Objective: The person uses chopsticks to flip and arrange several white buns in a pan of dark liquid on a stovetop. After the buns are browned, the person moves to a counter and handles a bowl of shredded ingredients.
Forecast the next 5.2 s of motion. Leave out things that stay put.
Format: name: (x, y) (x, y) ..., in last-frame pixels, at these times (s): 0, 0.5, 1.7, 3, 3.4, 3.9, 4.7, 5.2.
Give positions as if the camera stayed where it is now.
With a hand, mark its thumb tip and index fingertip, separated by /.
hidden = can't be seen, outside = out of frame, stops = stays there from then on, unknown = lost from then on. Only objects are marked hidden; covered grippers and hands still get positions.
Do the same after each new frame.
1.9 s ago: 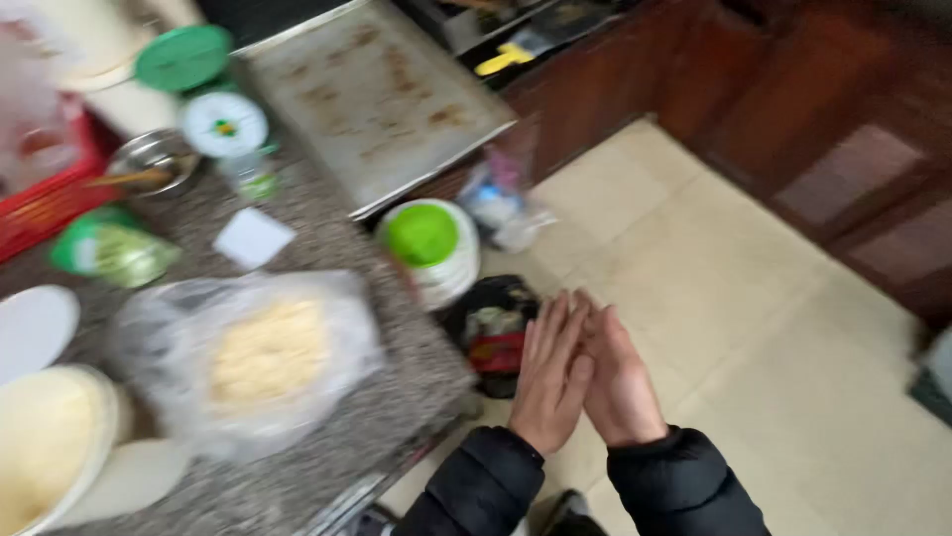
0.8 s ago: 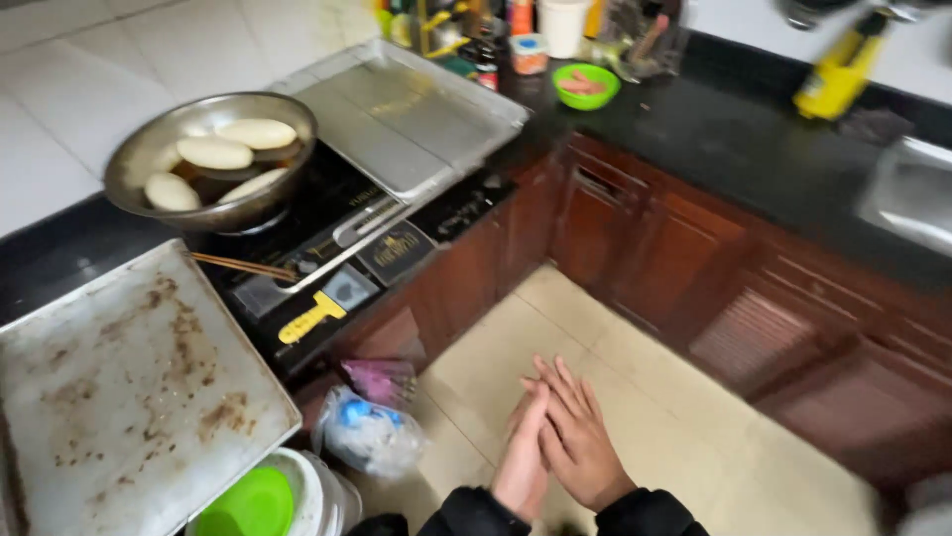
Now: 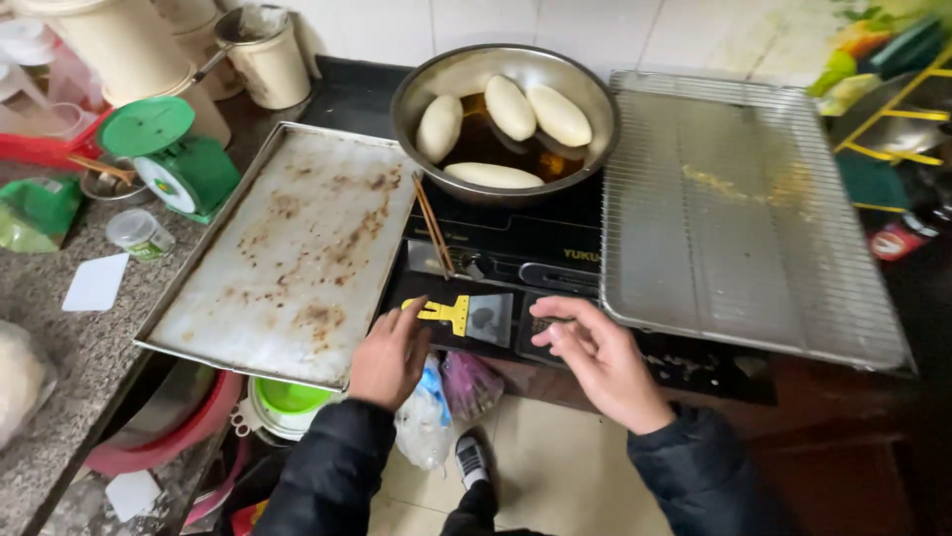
wooden chopstick: (430, 228) (430, 228) (551, 89) (491, 88) (499, 106) (501, 85) (507, 75) (496, 88)
wooden chopstick: (436, 226) (436, 226) (585, 142) (625, 110) (622, 120) (620, 127) (617, 119) (620, 129)
oval white bun: (559, 115) (559, 115) (559, 115) (559, 115) (559, 117) (554, 129) stops
left hand: (427, 334)/(424, 299) (448, 278)/(464, 257) (557, 166)/(555, 131) (487, 87)/(497, 87) (501, 102)/(510, 103) (496, 79)/(505, 82) (497, 73)/(508, 74) (492, 84)/(498, 91)
right hand: (554, 331)/(537, 304) (569, 237)/(550, 234) (622, 116)/(619, 137) (626, 73)/(621, 74) (626, 77)/(623, 83) (632, 74)/(617, 89) (622, 75)/(618, 79) (626, 79)/(620, 82)

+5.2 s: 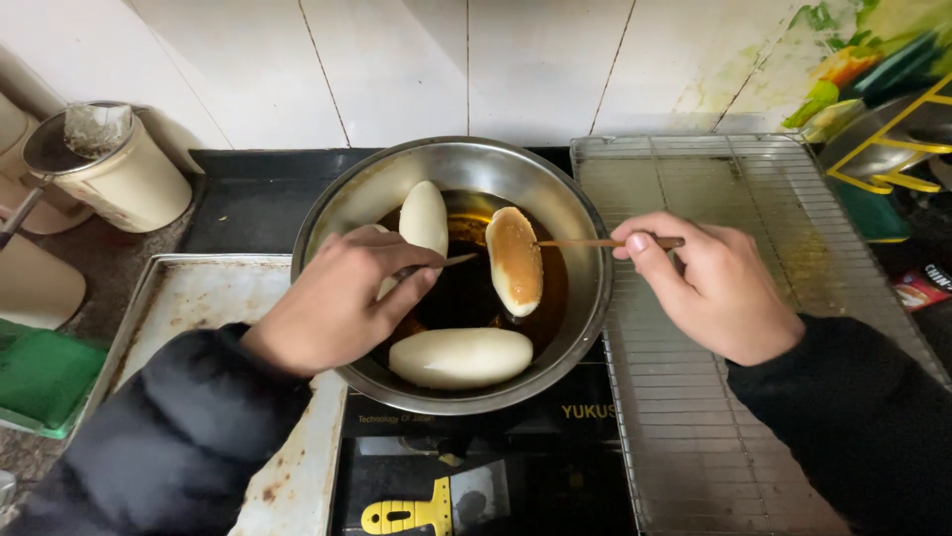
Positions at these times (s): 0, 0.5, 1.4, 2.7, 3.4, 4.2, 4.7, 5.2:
wooden chopstick: (439, 264) (457, 242) (461, 234) (453, 164) (510, 122) (514, 134) (552, 151) (558, 179)
wooden chopstick: (607, 243) (600, 263) (587, 267) (574, 247) (578, 250) stops
oval white bun: (515, 261) (508, 266) (510, 257) (525, 224) (529, 228) (529, 227) (535, 232) (539, 238)
left hand: (432, 276)/(442, 269) (455, 246)/(465, 241) (455, 240)/(466, 230) (472, 164)/(481, 163) (527, 63)/(497, 86) (533, 76)/(509, 97) (583, 94)/(537, 129) (593, 142)/(562, 169)
right hand: (634, 242)/(621, 236) (625, 248)/(605, 256) (612, 253)/(586, 258) (600, 255)/(582, 248) (597, 260)/(584, 250) (601, 259)/(587, 249) stops

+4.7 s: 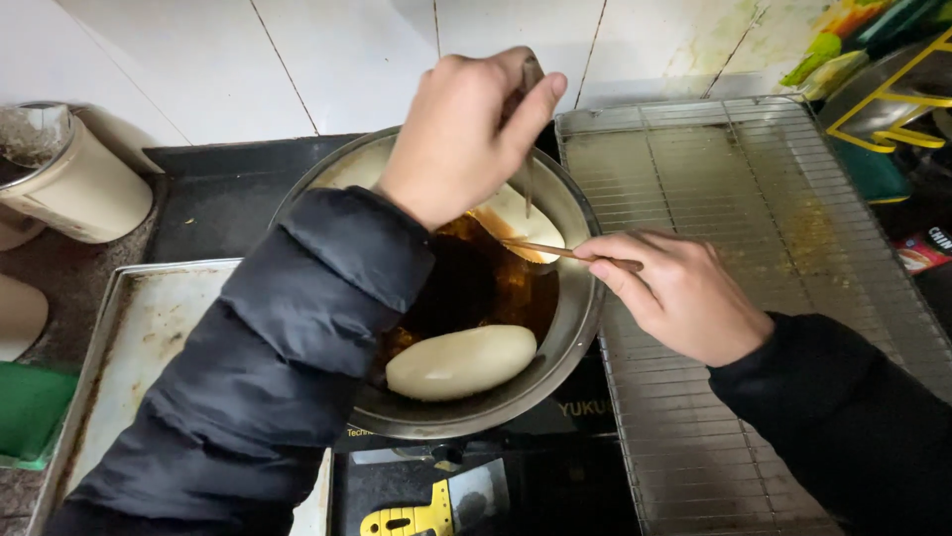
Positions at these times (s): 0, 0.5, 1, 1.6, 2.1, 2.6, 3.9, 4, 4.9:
wooden chopstick: (530, 146) (539, 172) (543, 163) (536, 154) (526, 159) (511, 146) (539, 150) (537, 152) (429, 173)
wooden chopstick: (568, 253) (570, 251) (572, 252) (571, 264) (575, 266) (575, 266) (579, 268) (582, 268) (575, 255)
oval white bun: (519, 223) (525, 229) (526, 227) (522, 222) (522, 225) (516, 222) (516, 227) (514, 229) (507, 252)
left hand: (561, 78)/(511, 121) (576, 129)/(543, 160) (571, 133)/(532, 156) (564, 113)/(512, 145) (558, 124)/(514, 151) (543, 111)/(506, 133) (572, 111)/(524, 136) (572, 109)/(525, 134) (451, 151)/(418, 192)
right hand: (595, 266)/(579, 252) (598, 263)/(580, 250) (597, 266)/(580, 251) (598, 280)/(581, 271) (601, 278)/(586, 271) (599, 282)/(586, 271) (609, 287)/(590, 276) (613, 285)/(594, 273) (609, 268)/(591, 260)

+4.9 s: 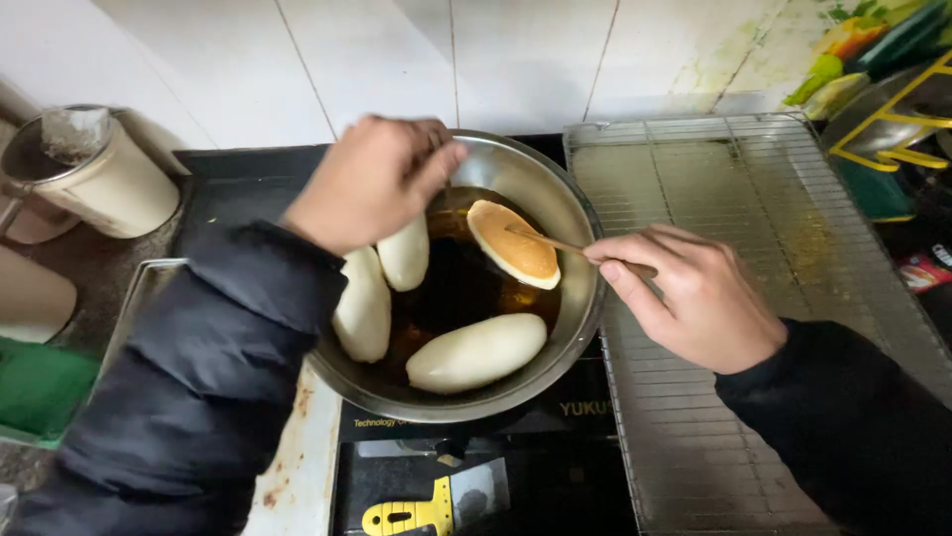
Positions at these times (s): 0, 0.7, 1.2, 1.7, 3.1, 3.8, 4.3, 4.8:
wooden chopstick: (443, 171) (324, 212) (332, 225) (358, 223) (403, 228) (341, 196) (360, 197) (347, 132)
wooden chopstick: (577, 250) (521, 233) (475, 217) (487, 233) (489, 197) (477, 210) (476, 194) (461, 202)
oval white bun: (513, 244) (522, 266) stops
oval white bun: (403, 247) (403, 247) (401, 244) (416, 247) (435, 232) (390, 205) (397, 198) (397, 196)
left hand: (464, 151)/(433, 189) (319, 184)/(320, 197) (329, 195)/(319, 221) (357, 200)/(347, 222) (407, 207)/(408, 213) (336, 180)/(340, 187) (356, 184)/(358, 194) (348, 74)/(325, 111)
right hand: (609, 263)/(592, 255) (544, 243)/(526, 232) (496, 218)/(482, 213) (506, 226)/(491, 228) (515, 199)/(495, 196) (498, 206)/(479, 206) (479, 196)/(463, 201) (472, 197)/(461, 196)

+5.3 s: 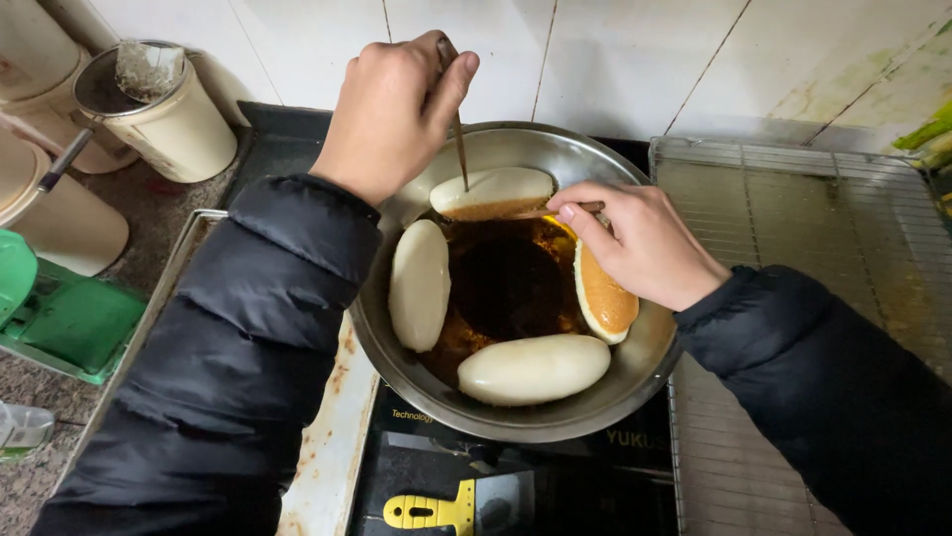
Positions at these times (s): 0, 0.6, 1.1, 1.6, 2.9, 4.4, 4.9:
wooden chopstick: (457, 125) (475, 111) (547, 119) (555, 113) hidden (541, 144) (519, 142)
oval white bun: (491, 194) (496, 190) (513, 190) (515, 190) (520, 190) (526, 190) (514, 192)
left hand: (471, 59)/(437, 94) (496, 37)/(455, 82) (589, 67)/(548, 92) (598, 59)/(559, 79) (535, 152)/(528, 158) (572, 136)/(541, 153) (547, 127)/(514, 146)

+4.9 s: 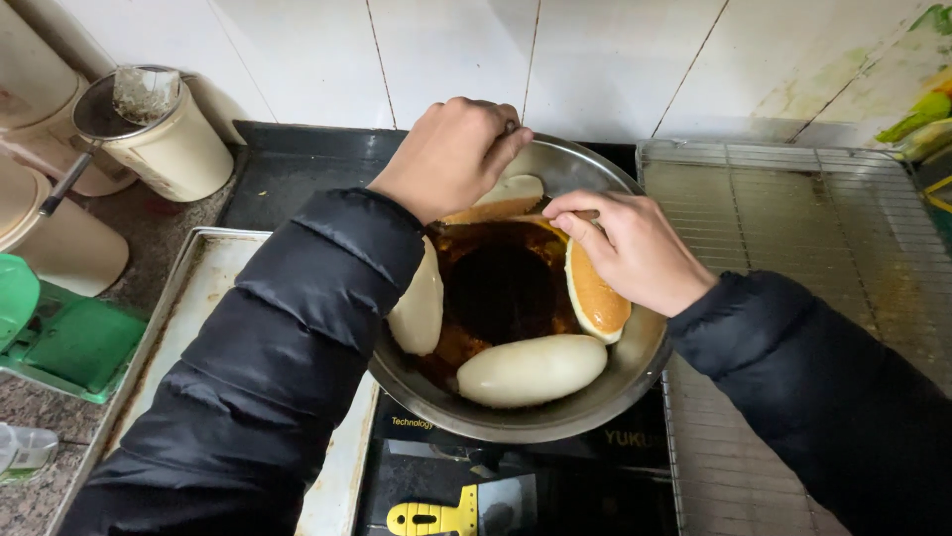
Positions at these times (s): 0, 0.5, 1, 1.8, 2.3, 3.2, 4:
wooden chopstick: (503, 149) (491, 149) (427, 127) (312, 270) (352, 297) (347, 289) (388, 262)
wooden chopstick: (538, 217) (564, 214) (549, 219) (508, 273) (510, 280) (520, 254) (605, 271)
oval white bun: (500, 198) (497, 205) (500, 210) (494, 235) stops
oval white bun: (416, 298) (416, 298) (416, 298) (416, 298) (421, 304) (449, 303) (480, 300)
left hand: (529, 134)/(499, 153) (508, 113)/(480, 141) (442, 100)/(425, 131) (332, 266)/(318, 277) (353, 285)/(346, 291) (354, 273)/(350, 289) (395, 249)/(389, 254)
right hand: (557, 219)/(546, 213) (591, 220)/(575, 209) (595, 228)/(578, 218) (535, 273)/(515, 264) (536, 282)/(521, 274) (554, 254)/(534, 245) (638, 239)/(621, 258)

